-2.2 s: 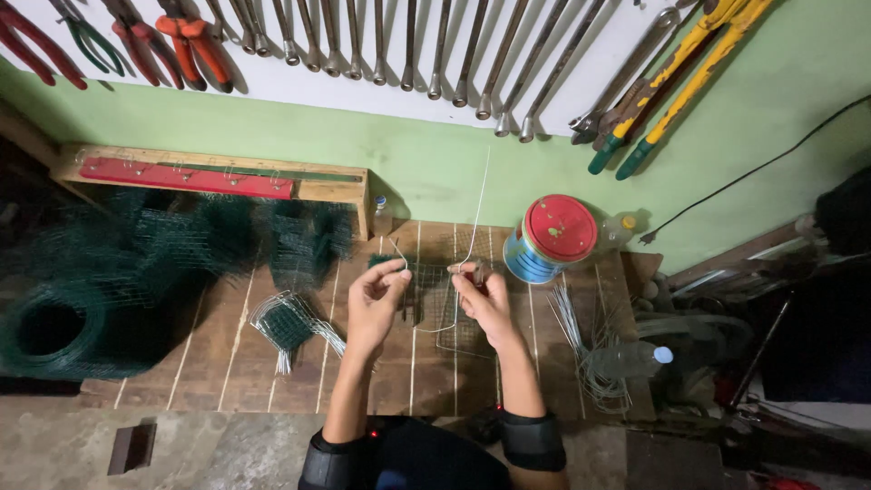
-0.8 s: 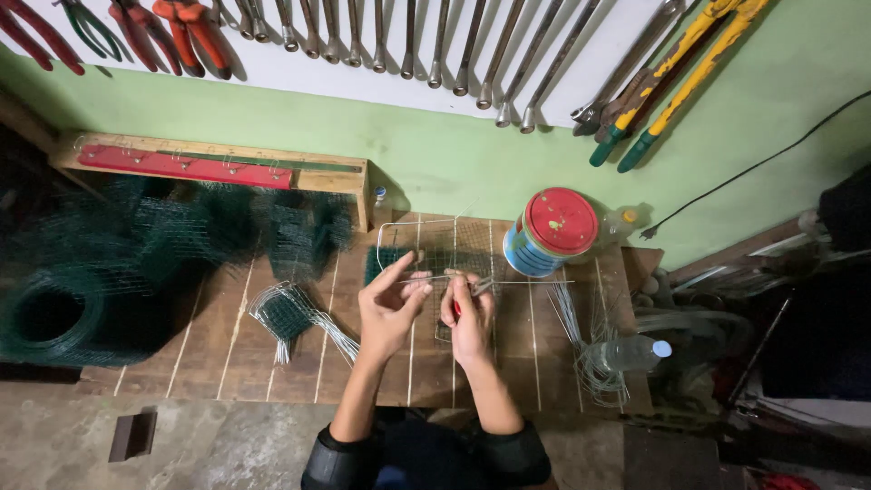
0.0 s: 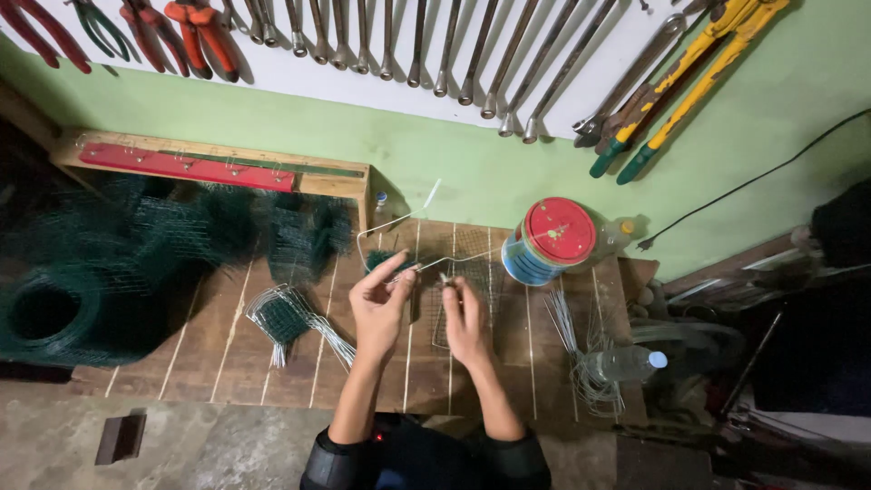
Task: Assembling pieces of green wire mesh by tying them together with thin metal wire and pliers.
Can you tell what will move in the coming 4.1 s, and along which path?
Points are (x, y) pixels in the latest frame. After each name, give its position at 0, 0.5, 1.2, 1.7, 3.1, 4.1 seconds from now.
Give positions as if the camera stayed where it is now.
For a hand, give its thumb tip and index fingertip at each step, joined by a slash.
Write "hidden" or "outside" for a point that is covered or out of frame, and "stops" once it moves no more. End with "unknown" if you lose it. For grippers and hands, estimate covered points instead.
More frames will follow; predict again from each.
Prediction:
bent thin metal wire: (416, 269) (426, 277) (424, 278) (421, 278) (428, 288) (429, 287)
small red-handled pliers: (448, 286) (441, 288) (437, 289) (430, 290) (446, 290) (445, 294)
left hand: (412, 276)/(408, 255) (427, 283)/(420, 262) (424, 285)/(419, 268) (415, 286)/(414, 272) (425, 296)/(426, 274) (421, 295)/(418, 275)
right hand: (453, 289)/(447, 283) (442, 293)/(442, 290) (439, 294)/(435, 287) (433, 289)/(427, 319) (438, 294)/(449, 286) (441, 298)/(442, 301)

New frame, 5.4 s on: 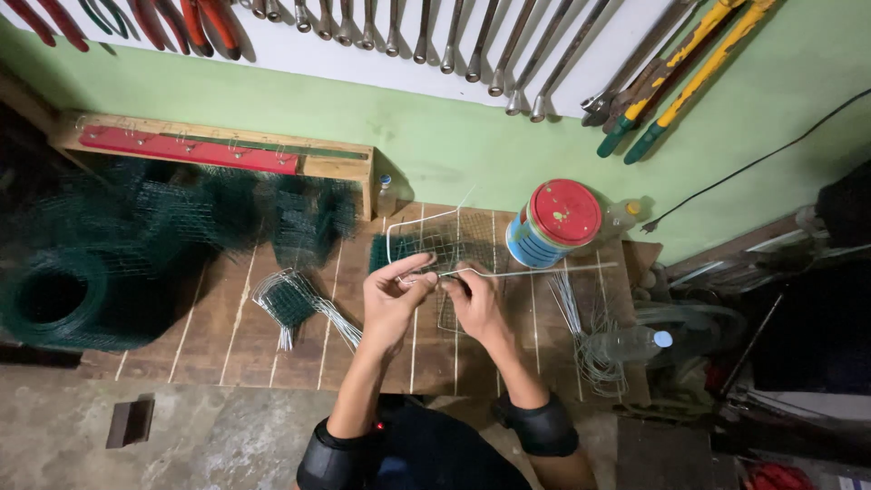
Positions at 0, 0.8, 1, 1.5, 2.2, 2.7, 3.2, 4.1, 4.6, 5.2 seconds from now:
bent thin metal wire: (433, 274) (410, 260) (402, 255) (391, 252) (381, 240) (384, 245) (382, 245) (381, 254) (396, 248) (406, 250)
small red-handled pliers: (453, 280) (448, 272) (440, 267) (431, 266) (434, 261) (435, 265) (430, 268) (431, 275) (449, 269) (453, 274)
left hand: (431, 281)/(430, 260) (400, 271)/(383, 225) (391, 270)/(374, 220) (383, 262)/(367, 216) (362, 243)/(355, 214) (368, 252)/(363, 219) (367, 248)/(356, 220) (364, 254)/(351, 223) (389, 267)/(371, 230) (404, 256)/(392, 233)
right hand: (442, 279)/(452, 279) (441, 252)/(435, 262) (435, 249)/(424, 257) (428, 248)/(417, 249) (428, 242)/(414, 247) (430, 246)/(418, 250) (425, 250)/(413, 252) (419, 263)/(406, 263) (442, 253)/(427, 255) (444, 257)/(428, 260)

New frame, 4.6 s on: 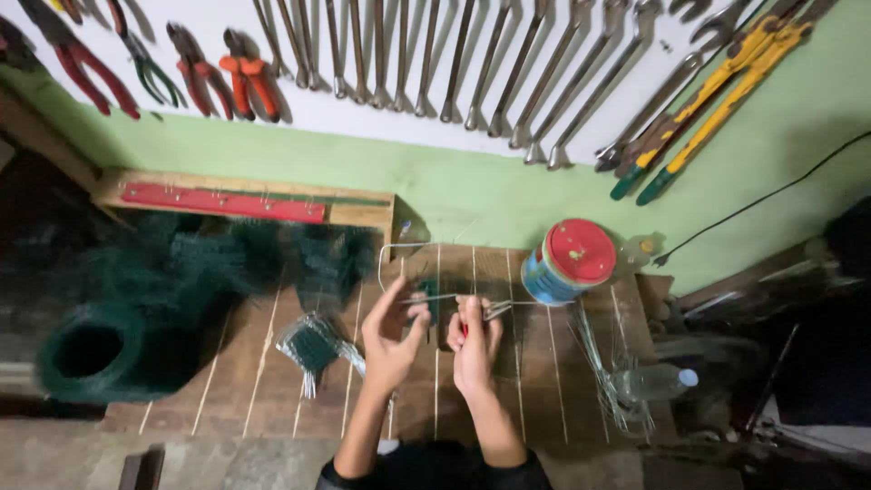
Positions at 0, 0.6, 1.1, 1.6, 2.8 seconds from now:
bent thin metal wire: (429, 298) (439, 300) (445, 304) (458, 303) (460, 301)
small red-handled pliers: (480, 317) (484, 322) (488, 327) (497, 325) (502, 317)
left hand: (423, 317)/(404, 282) (437, 306)/(424, 284) (443, 313)/(433, 291) (457, 310)/(446, 284) (446, 302)/(437, 298)
right hand: (473, 302)/(458, 304) (475, 306)/(459, 309) (480, 308)/(465, 312) (490, 302)/(474, 309) (496, 301)/(485, 308)

